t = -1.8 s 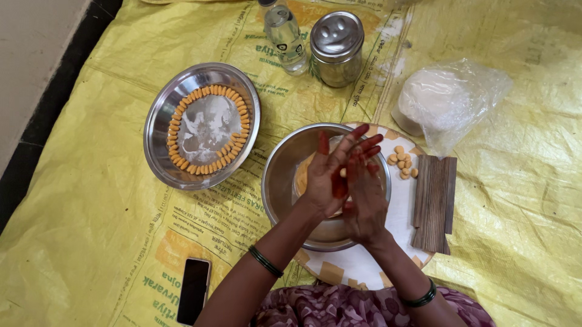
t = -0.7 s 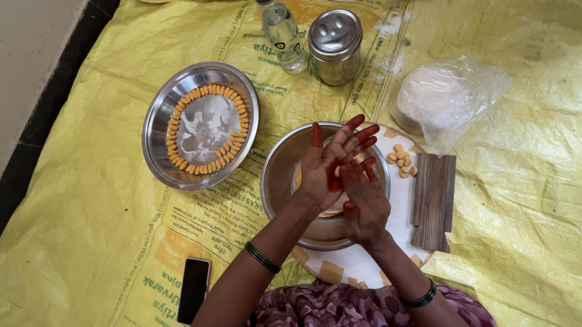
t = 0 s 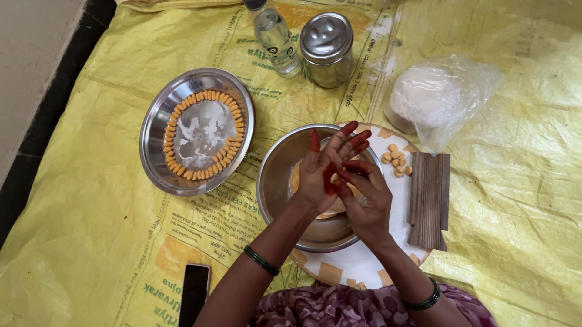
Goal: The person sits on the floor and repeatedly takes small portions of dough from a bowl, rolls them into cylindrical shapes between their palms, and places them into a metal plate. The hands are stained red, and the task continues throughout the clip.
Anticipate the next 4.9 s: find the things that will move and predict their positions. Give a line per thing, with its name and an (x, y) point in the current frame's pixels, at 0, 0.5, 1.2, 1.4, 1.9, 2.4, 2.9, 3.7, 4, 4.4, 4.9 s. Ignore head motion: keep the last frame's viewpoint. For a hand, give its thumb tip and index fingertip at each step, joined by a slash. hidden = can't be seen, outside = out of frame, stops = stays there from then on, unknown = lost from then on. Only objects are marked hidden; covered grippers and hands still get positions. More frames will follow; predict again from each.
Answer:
small orange dough ball: (334, 179) (410, 153) hidden hidden hidden hidden hidden hidden hidden hidden hidden
left hand: (311, 133)/(357, 127) (349, 160)/(351, 145) (346, 178)/(349, 163) (345, 185)/(347, 161) (330, 203)/(334, 161) (315, 216)/(320, 179) (291, 237)/(305, 195) (351, 189)/(349, 166) (347, 183)/(350, 164) (339, 188)/(347, 161) (353, 208)/(345, 163)
right hand: (339, 186)/(340, 171) (410, 154)/(416, 144) (435, 146)/(430, 137) (412, 154)/(411, 145) (353, 192)/(341, 161) (339, 191)/(329, 162) (354, 182)/(347, 152) (349, 191)/(349, 175) (350, 193)/(347, 172) (355, 186)/(353, 169) (352, 185)/(352, 177)

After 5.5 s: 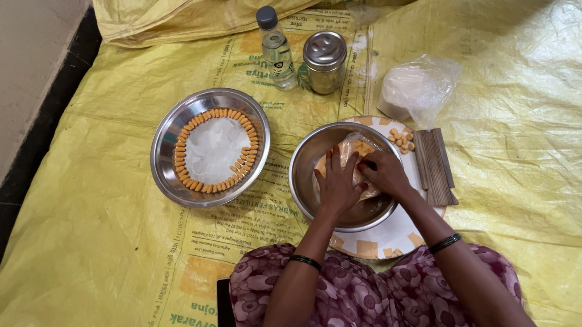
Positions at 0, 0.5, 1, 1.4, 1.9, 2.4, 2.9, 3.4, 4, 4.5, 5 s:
small orange dough ball: hidden hidden hidden hidden hidden (377, 161) (370, 159) (372, 158) (366, 162) stops
left hand: (366, 187)/(356, 154) (365, 186)/(356, 153) (365, 186)/(358, 153) (366, 187)/(359, 154) (362, 186)/(358, 154) (364, 168)/(363, 153) (369, 160)/(368, 151) (370, 162)/(365, 141) (360, 157)/(348, 144) (361, 159)/(347, 143) (361, 159)/(346, 138)
right hand: (362, 168)/(363, 162) (370, 176)/(360, 163) (368, 170)/(365, 165) (367, 171)/(362, 163) (368, 172)/(365, 165) (384, 164)/(381, 155) (375, 164)/(374, 155) (373, 164)/(373, 156) (368, 165)/(367, 158) (369, 166)/(367, 155) (369, 167)/(365, 161)

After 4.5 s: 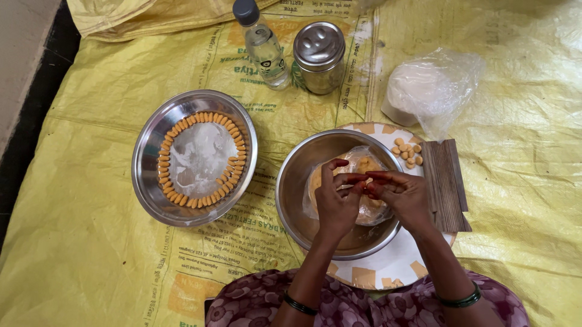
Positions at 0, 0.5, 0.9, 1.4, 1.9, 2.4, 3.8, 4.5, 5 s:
small orange dough ball: (368, 182) (366, 184) (367, 183) (366, 183) (365, 182) (364, 182) hidden (329, 199) hidden
left hand: (362, 183)/(347, 163) (362, 184)/(344, 158) (361, 183)/(346, 157) (365, 185)/(349, 159) (363, 185)/(352, 161) (358, 182)/(346, 160) (302, 168)/(334, 144) (289, 173)/(327, 144) (299, 174)/(339, 149)
right hand: (373, 187)/(372, 173) (374, 186)/(370, 178) (370, 186)/(370, 177) (372, 186)/(370, 175) (373, 184)/(369, 176) (368, 187)/(367, 176) (338, 211)/(335, 194) (341, 218)/(328, 198) (339, 217)/(337, 189)

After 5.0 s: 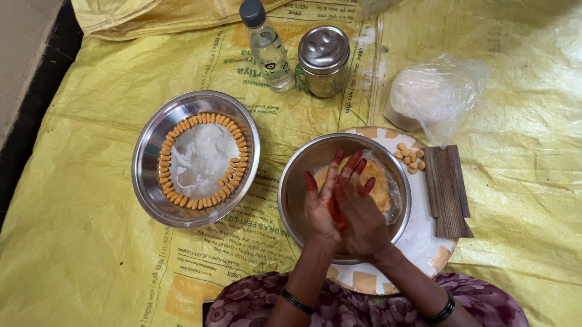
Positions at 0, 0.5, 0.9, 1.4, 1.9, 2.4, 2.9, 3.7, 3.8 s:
right hand: (340, 218)/(339, 190) (339, 228)/(330, 202) (342, 222)/(334, 198) (340, 222)/(338, 193) (339, 225)/(334, 198) (340, 224)/(343, 193) (335, 232)/(329, 207) (350, 217)/(347, 191) (346, 220)/(351, 187)

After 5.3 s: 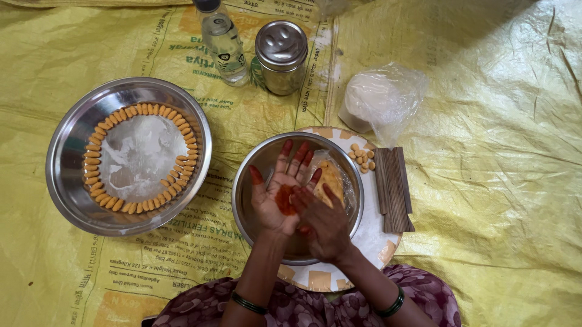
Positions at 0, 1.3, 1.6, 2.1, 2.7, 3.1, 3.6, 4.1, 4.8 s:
small orange dough ball: (292, 199) (405, 167) hidden hidden hidden hidden hidden hidden hidden
left hand: (248, 168)/(292, 140) (303, 170)/(300, 152) (323, 185)/(326, 174) (324, 206)/(322, 171) (322, 222)/(318, 164) (330, 217)/(315, 158) (331, 217)/(315, 159) (331, 217)/(314, 159) (331, 204)/(320, 166)
right hand: (303, 217)/(292, 192) (385, 155)/(387, 148) (375, 156)/(373, 147) (371, 157)/(367, 149) (338, 184)/(332, 170) (334, 179)/(331, 169) (331, 178)/(330, 174) (335, 179)/(328, 167) (347, 168)/(341, 163)

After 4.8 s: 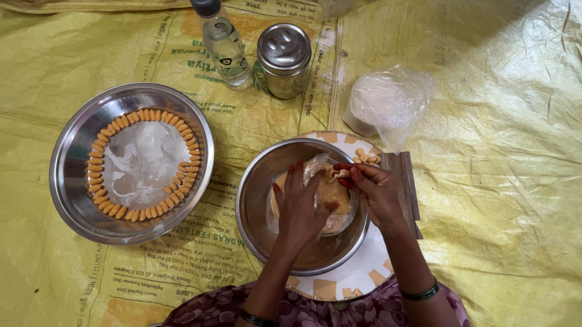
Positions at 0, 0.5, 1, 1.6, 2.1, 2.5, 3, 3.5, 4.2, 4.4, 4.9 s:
small orange dough ball: (342, 174) (336, 181) (328, 186) (328, 186) (325, 186) (328, 190) (331, 195) (346, 177) (339, 177) (342, 177) (332, 180)
left hand: (335, 207)/(323, 169) (330, 188)/(327, 176) (323, 188)/(323, 179) (322, 190)/(322, 173) (320, 190)/(313, 176) (321, 190)/(309, 178) (322, 196)/(311, 186) (328, 194)/(323, 183) (327, 200)/(329, 193) (326, 192)/(326, 185) (328, 189)/(324, 178)
right hand: (351, 171)/(344, 165) (337, 184)/(343, 170) (335, 191)/(330, 178) (335, 188)/(330, 180) (329, 192)/(327, 179) (327, 197)/(325, 181) (329, 199)/(327, 189) (340, 180)/(337, 178) (345, 177)/(337, 169) (342, 179)/(337, 172) (338, 182)/(330, 173)

